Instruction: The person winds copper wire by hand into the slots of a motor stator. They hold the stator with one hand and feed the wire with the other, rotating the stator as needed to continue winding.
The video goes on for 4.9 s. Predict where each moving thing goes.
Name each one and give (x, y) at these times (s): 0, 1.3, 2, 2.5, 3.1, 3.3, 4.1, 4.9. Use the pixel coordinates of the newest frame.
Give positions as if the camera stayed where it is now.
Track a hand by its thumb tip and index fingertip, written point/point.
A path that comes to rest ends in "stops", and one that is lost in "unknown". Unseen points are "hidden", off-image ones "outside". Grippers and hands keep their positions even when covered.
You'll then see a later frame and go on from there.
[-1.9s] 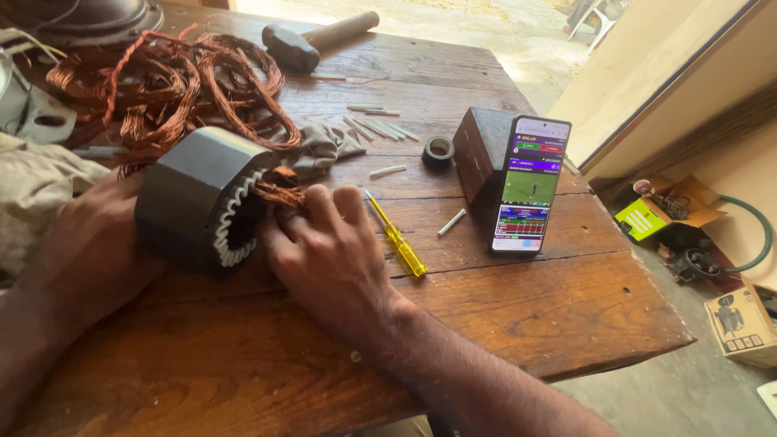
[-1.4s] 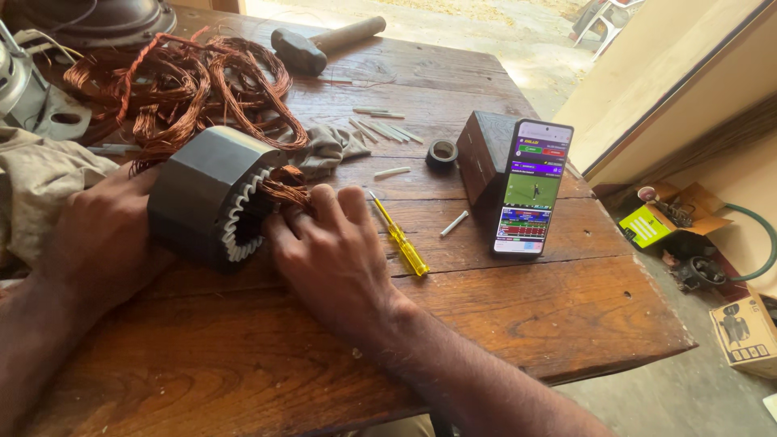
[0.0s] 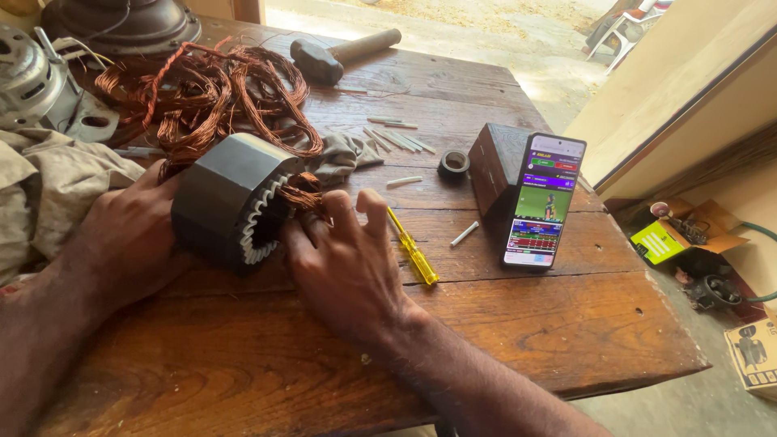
left hand: (193, 245)/(201, 194) (182, 210)/(178, 195) (195, 248)/(208, 244) (178, 257)/(213, 245) (182, 256)/(228, 226) (187, 253)/(226, 228) (178, 235)/(198, 202) (185, 239)/(219, 213)
right hand: (294, 240)/(295, 221) (294, 238)/(291, 222) (288, 229)/(288, 216) (284, 232)/(280, 216) (278, 239)/(267, 224) (279, 240)/(267, 224) (279, 240)/(266, 224) (282, 241)/(272, 225)

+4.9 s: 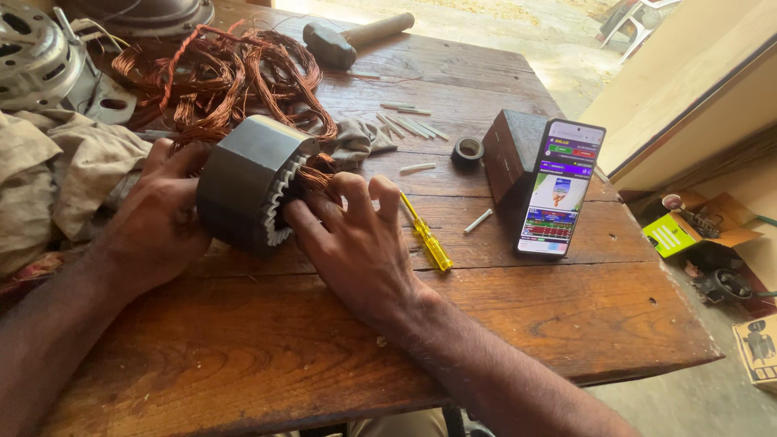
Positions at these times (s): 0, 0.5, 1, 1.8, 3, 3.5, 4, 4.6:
left hand: (208, 222)/(241, 197) (206, 226)/(241, 206) (196, 219)/(202, 184) (196, 221)/(219, 196) (213, 223)/(216, 177) (220, 222)/(212, 176) (216, 210)/(213, 182) (207, 216)/(218, 172)
right hand: (303, 225)/(294, 209) (305, 227)/(282, 217) (299, 228)/(292, 211) (297, 220)/(293, 212) (296, 228)/(297, 218) (291, 228)/(287, 219) (291, 229)/(295, 223) (293, 232)/(297, 225)

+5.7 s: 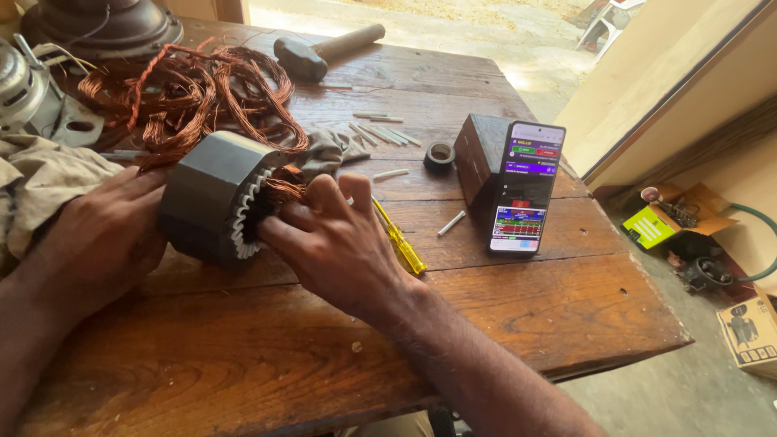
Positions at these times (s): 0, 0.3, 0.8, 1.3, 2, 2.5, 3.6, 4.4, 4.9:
left hand: (161, 220)/(184, 191) (160, 226)/(180, 188) (170, 246)/(191, 214) (151, 226)/(185, 188) (159, 230)/(174, 204) (166, 232)/(186, 200) (159, 243)/(186, 217) (161, 226)/(193, 200) (170, 232)/(190, 213)
right hand: (265, 247)/(262, 236) (269, 243)/(265, 227) (282, 240)/(268, 223) (273, 238)/(258, 227) (262, 253)/(270, 220) (261, 243)/(268, 226) (251, 235)/(269, 227) (254, 230)/(272, 220) (252, 231)/(271, 214)

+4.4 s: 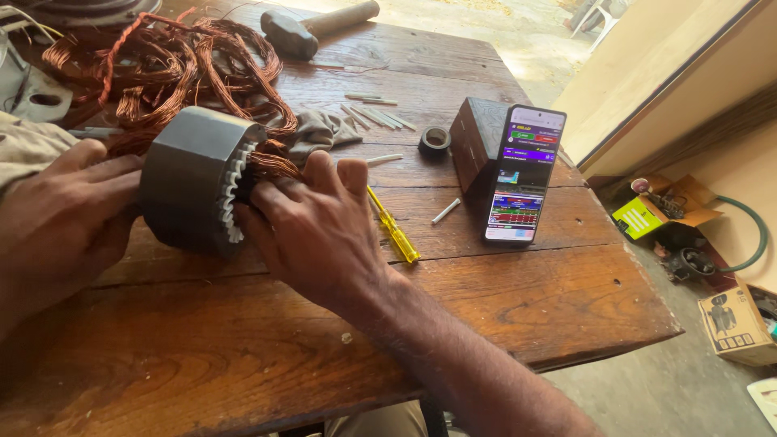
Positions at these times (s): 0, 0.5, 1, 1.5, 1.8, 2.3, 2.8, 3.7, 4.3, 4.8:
left hand: (136, 209)/(171, 181) (146, 216)/(168, 196) (134, 211)/(177, 192) (147, 223)/(171, 187) (133, 214)/(159, 182) (145, 207)/(150, 188) (149, 193)/(145, 178) (149, 200)/(148, 180) (150, 225)/(159, 194) (152, 235)/(164, 198)
right hand: (236, 214)/(256, 205) (234, 215)/(255, 198) (260, 220)/(231, 220) (263, 225)/(258, 203) (272, 212)/(254, 198) (275, 225)/(261, 210) (270, 225)/(262, 208) (261, 229)/(256, 212) (257, 226)/(266, 209) (242, 222)/(256, 207)

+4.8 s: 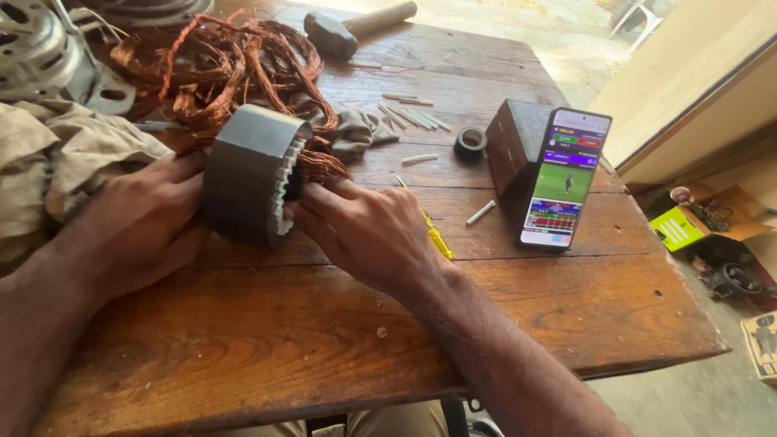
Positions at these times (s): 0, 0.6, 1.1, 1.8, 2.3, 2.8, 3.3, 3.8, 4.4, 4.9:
left hand: (205, 224)/(217, 190) (213, 209)/(228, 173) (196, 187)/(190, 181) (194, 196)/(220, 176) (192, 200)/(224, 179) (205, 211)/(221, 184) (208, 215)/(210, 174) (208, 206)/(214, 158) (207, 204)/(216, 175) (224, 196)/(216, 188)
right hand: (292, 215)/(304, 202) (292, 205)/(307, 196) (296, 207)/(310, 200) (327, 208)/(299, 196) (309, 207)/(295, 191) (316, 214)/(307, 192) (316, 209)/(315, 190) (320, 214)/(324, 203) (323, 213)/(318, 200) (323, 208)/(320, 191)

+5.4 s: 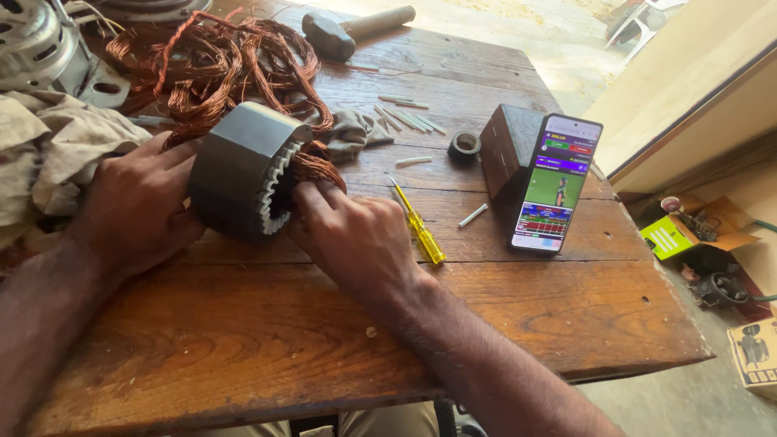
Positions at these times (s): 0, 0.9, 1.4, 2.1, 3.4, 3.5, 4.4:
dark metal motor stator with white slot liners: (249, 171) (249, 170) (248, 170) (245, 170) (244, 173) (244, 173) (259, 159)
copper wire coil bundle: (316, 168) (314, 168) (316, 171) (311, 168) (314, 167) (314, 167) (322, 149)
left hand: (206, 203)/(217, 149) (207, 205)/(220, 156) (190, 196)/(186, 171) (184, 183)/(208, 153) (182, 206)/(207, 182) (173, 204)/(201, 180) (192, 172)/(212, 159)
right hand: (295, 220)/(307, 196) (292, 227)/(284, 190) (288, 226)/(306, 211) (292, 219)/(292, 202) (279, 209)/(288, 197) (278, 209)/(293, 198) (285, 189)/(298, 188)

